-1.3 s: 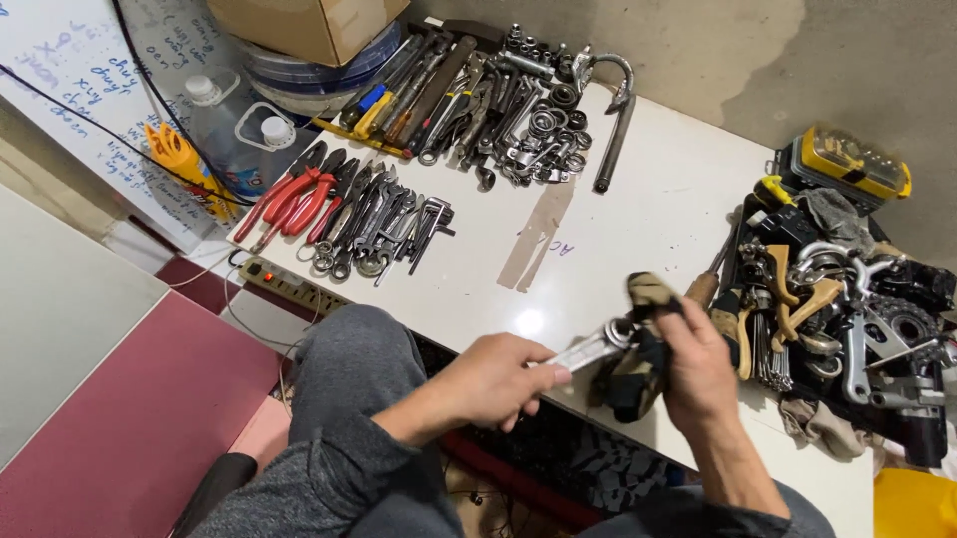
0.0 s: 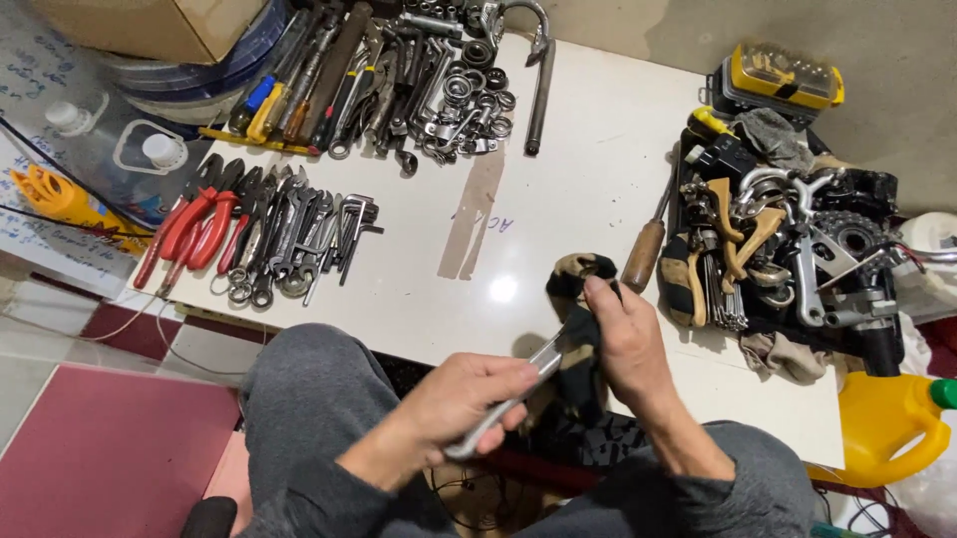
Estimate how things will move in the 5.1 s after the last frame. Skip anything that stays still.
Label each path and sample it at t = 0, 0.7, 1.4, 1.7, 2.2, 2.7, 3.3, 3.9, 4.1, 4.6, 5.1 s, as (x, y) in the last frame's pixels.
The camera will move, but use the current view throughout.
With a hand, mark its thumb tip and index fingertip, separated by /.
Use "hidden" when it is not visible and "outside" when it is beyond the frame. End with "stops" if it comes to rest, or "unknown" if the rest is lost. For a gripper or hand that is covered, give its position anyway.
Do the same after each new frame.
silver bicycle crank arm: (523, 381) (526, 384) (533, 374) (562, 369) (514, 333) (532, 318) (529, 319) (525, 322) (523, 332) (521, 334) (507, 326)
camouflage cloth rag: (579, 332) (579, 346) (592, 340) (600, 321) (522, 330) (533, 339) (536, 346) (541, 336) (541, 324) (553, 320) (574, 347)
left hand: (531, 377)/(548, 392) (535, 386)/(553, 384) (541, 381)/(554, 387) (553, 385)/(572, 360) (500, 324)/(509, 367) (508, 327)/(534, 367) (525, 335)/(531, 345) (508, 331)/(511, 370) (511, 338)/(512, 377) (491, 320)/(517, 383) (465, 298)/(521, 302)
right hand: (592, 279)/(587, 317) (572, 294)/(558, 309) (569, 289)/(554, 313) (609, 264)/(596, 304) (529, 342)/(522, 318) (534, 349)/(524, 338) (535, 348)/(530, 351) (547, 325)/(523, 307) (554, 313)/(533, 289) (564, 305)/(555, 292) (579, 323)/(559, 302)

